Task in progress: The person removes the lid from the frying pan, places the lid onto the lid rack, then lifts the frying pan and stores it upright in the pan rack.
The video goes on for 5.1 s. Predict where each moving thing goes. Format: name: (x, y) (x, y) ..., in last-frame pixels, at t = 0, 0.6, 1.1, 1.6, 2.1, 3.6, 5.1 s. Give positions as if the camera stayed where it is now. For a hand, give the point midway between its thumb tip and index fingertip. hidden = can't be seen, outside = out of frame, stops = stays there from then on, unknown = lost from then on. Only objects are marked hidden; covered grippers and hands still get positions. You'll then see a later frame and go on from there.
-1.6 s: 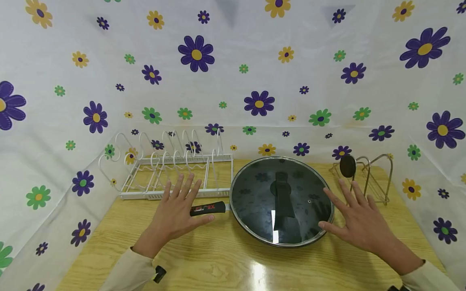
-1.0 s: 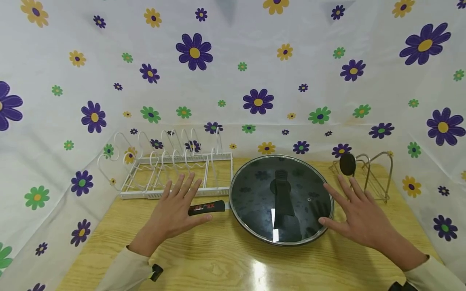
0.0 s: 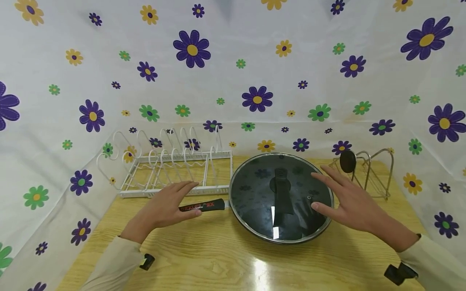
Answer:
left hand: (195, 194) (195, 199) (195, 203) stops
right hand: (300, 186) (289, 181) (281, 181) (278, 182) (274, 185) (267, 187) (265, 188)

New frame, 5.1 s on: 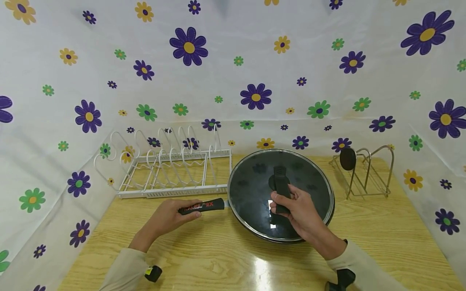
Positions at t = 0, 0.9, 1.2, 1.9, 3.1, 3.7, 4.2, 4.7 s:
glass lid with black handle: (281, 193) (281, 189) (282, 186) (288, 173) (311, 152) (326, 145) (342, 140) (358, 134)
left hand: (196, 204) (196, 204) (196, 203) (196, 203) (196, 202) (193, 200) (203, 190) (226, 179)
right hand: (265, 187) (265, 186) (266, 185) (274, 172) (293, 154) (308, 147) (316, 145) (327, 143)

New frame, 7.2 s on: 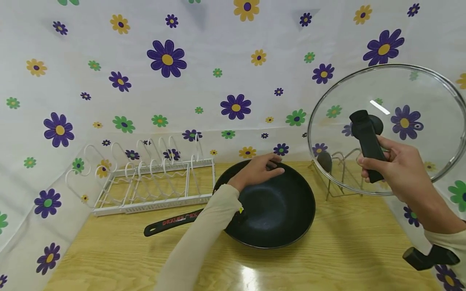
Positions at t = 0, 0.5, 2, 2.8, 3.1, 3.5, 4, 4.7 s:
glass lid with black handle: (385, 129) (389, 129) (411, 132) (408, 130) (407, 129) (401, 127) (395, 128) (387, 131)
left hand: (273, 164) (287, 161) (312, 156) stops
right hand: (349, 145) (350, 146) (367, 152) (364, 149) (361, 149) (356, 147) (350, 148) (343, 150)

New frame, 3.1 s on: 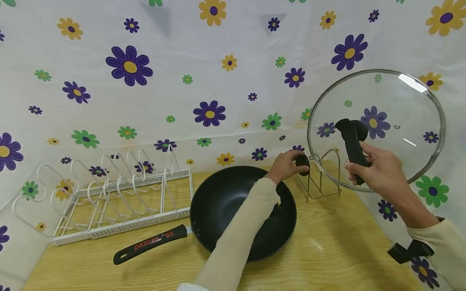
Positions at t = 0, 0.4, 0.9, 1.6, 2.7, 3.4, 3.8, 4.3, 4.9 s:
glass lid with black handle: (375, 130) (370, 128) (364, 129) (358, 132) (348, 138) (342, 143) (341, 145) (339, 147) (337, 150)
right hand: (335, 151) (331, 149) (325, 150) (318, 153) (312, 157) (308, 162) (307, 163) (306, 165) (304, 167)

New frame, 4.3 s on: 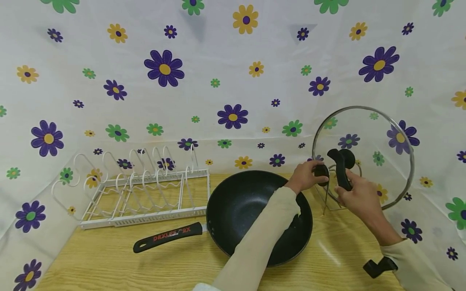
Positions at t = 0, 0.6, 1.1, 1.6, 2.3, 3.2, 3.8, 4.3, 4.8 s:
glass lid with black handle: (362, 159) (360, 162) (357, 165) (353, 165) (350, 165) (347, 165) stops
right hand: (326, 174) (324, 176) (321, 178) (320, 180) (316, 180) (313, 180) (311, 181) stops

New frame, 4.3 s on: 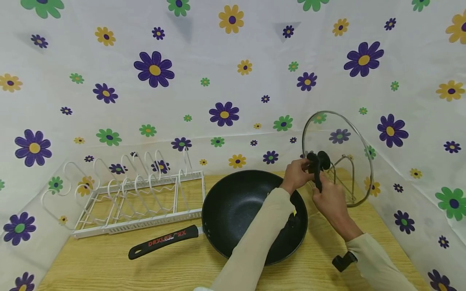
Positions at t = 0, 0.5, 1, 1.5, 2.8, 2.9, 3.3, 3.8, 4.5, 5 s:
left hand: (304, 167) (301, 169) (288, 170) (279, 169) (223, 191) (217, 192) (201, 200) (189, 214) (185, 228) (185, 229)
right hand: (303, 177) (301, 178) (304, 177) (308, 177) (274, 178) (273, 178) (270, 184) (273, 189) (275, 189) (279, 188)

